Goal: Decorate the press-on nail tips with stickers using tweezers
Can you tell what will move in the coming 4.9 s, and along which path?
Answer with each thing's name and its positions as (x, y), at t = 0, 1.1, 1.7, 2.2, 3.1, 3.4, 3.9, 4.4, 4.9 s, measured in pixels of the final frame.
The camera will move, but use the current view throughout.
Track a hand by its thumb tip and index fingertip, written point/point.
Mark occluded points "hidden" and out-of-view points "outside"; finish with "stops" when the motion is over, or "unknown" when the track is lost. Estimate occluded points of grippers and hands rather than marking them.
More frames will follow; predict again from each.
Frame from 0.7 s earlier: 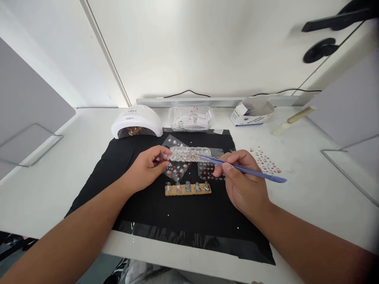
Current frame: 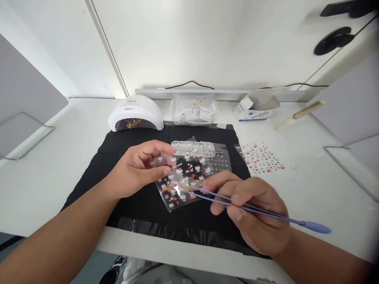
blue-purple tweezers: (252, 208) (254, 205) (251, 202) (254, 203) (250, 199) (246, 198) stops
clear sheet of Hello Kitty stickers: (184, 178) (186, 171) (184, 168) (183, 170) (184, 170) (184, 172) stops
left hand: (172, 170)/(175, 154) (182, 176)/(179, 165) (185, 179)/(184, 163) (184, 183)/(187, 169) (182, 182)/(192, 174) (182, 182)/(191, 175) (183, 182)/(191, 178) (184, 183)/(188, 180) (184, 184)/(189, 182)
right hand: (231, 206)/(235, 207) (236, 205)/(239, 202) (231, 198)/(234, 197) (237, 201)/(240, 198) (236, 203)/(236, 197) (235, 202)/(224, 193) (238, 203)/(223, 196) stops

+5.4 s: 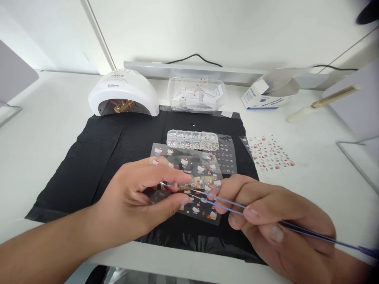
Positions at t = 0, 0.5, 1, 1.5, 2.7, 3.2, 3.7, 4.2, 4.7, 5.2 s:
blue-purple tweezers: (281, 223) (279, 226) (277, 226) (276, 219) (270, 216) (270, 214) (270, 212) (270, 210) (269, 210) (272, 212)
left hand: (186, 194)/(191, 186) (186, 195)/(190, 188) (186, 194)/(189, 187) (183, 195)/(189, 190) (186, 199)/(190, 194) (189, 202)/(191, 197) (188, 200)/(190, 198) (189, 202)/(191, 199) (188, 202)/(191, 197) (184, 204)/(192, 185)
right hand: (268, 229)/(247, 223) (259, 228)/(243, 224) (263, 231)/(241, 229) (263, 223)/(242, 219) (261, 223)/(241, 221) (261, 220)/(243, 220) (260, 215)/(244, 218) (266, 215)/(246, 219) (259, 212)/(243, 214) (253, 210)/(244, 217)

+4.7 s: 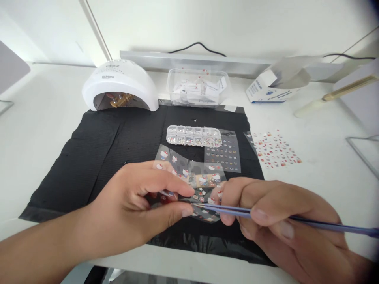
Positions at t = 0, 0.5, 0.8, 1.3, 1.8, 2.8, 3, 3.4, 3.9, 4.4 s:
blue-purple tweezers: (288, 219) (291, 220) (294, 218) (266, 207) (262, 207) (250, 206) (246, 206) (243, 206) (242, 204) (242, 203)
clear sheet of Hello Kitty stickers: (190, 182) (187, 183) (176, 158) (152, 127) stops
left hand: (189, 204)/(193, 199) (185, 205)/(194, 185) (172, 174)/(179, 153) (144, 139)/(147, 117) (156, 192)/(166, 171) (172, 195)/(177, 180) (174, 192)/(178, 182) (173, 189)/(176, 182) stops
right hand: (273, 219)/(255, 223) (265, 216)/(257, 225) (273, 212)/(261, 220) (232, 193)/(221, 198) (224, 193)/(213, 196) (225, 201)/(212, 204) (227, 201)/(211, 205) (226, 202)/(212, 205) (223, 199)/(209, 201) (223, 195)/(208, 199)

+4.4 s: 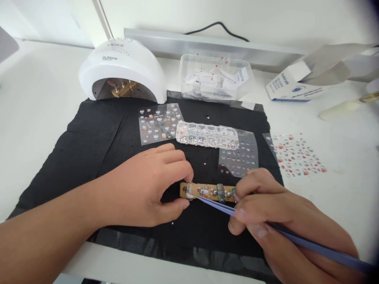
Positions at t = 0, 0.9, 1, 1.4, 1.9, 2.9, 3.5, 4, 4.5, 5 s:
blue-purple tweezers: (282, 230) (287, 235) (288, 235) (306, 206) (312, 194) (336, 187) (365, 181) (337, 164) (342, 151) (311, 145)
long clear rhinestone case: (207, 136) (207, 136) (207, 136) (207, 136) (207, 136) (207, 136) (207, 136) (207, 136) (207, 136) (229, 129)
left hand: (183, 196)/(186, 189) (190, 199)/(192, 198) (190, 196)/(189, 198) (189, 195)/(191, 201) (188, 194)/(186, 202) (184, 200)/(188, 193) (179, 167)/(182, 161) (174, 147)/(179, 141) (205, 155)/(197, 149) (255, 161)/(235, 145)
right hand: (248, 212)/(236, 221) (251, 212)/(238, 222) (251, 213)/(239, 224) (276, 195)/(269, 201) (279, 179)/(270, 180) (295, 172)/(284, 175) (323, 156)/(316, 161) (308, 143)/(305, 149) (322, 131)/(310, 135) (308, 130)/(289, 134)

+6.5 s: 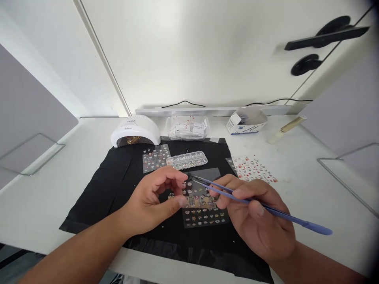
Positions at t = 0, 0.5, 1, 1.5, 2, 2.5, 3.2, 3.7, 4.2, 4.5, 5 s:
blue-purple tweezers: (258, 205) (245, 212) (231, 207) (231, 209) (232, 210) (222, 204) (229, 209) stops
clear sheet with rows of small stickers: (203, 199) (201, 203) (201, 205) (198, 214) (198, 221) (197, 220) (197, 221) stops
left hand: (184, 201)/(188, 181) (185, 197)/(193, 187) (186, 202)/(192, 199) (185, 205)/(193, 202) (187, 205)/(193, 204) (187, 206)/(193, 207) stops
right hand: (254, 202)/(235, 198) (250, 217)/(229, 212) (244, 211)/(220, 207) (241, 217)/(224, 212) (247, 219)/(223, 214) (246, 200)/(217, 229) (252, 213)/(221, 214) (250, 211)/(220, 216) (249, 216)/(223, 216) (244, 213)/(222, 211) (248, 210)/(220, 215)

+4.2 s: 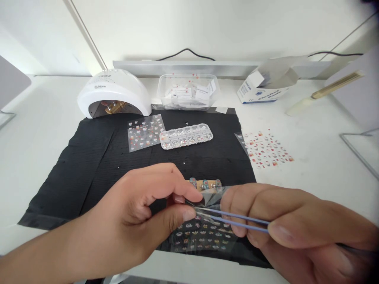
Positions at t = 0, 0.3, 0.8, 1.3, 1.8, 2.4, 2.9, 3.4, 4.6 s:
blue-purple tweezers: (290, 232) (291, 232) hidden hidden (288, 233) (288, 237) (288, 240) (290, 229) (283, 235)
clear sheet with rows of small stickers: (204, 222) (205, 223) (205, 224) (204, 224) (204, 224) (205, 228) (204, 228) (205, 228) (193, 218)
left hand: (190, 205)/(201, 205) (189, 206)/(200, 205) (188, 208)/(200, 208) (189, 209)/(202, 209) (188, 210)/(201, 209) (188, 214)/(205, 213) (188, 214)/(208, 212) (192, 221)/(210, 201) (188, 202)/(203, 194)

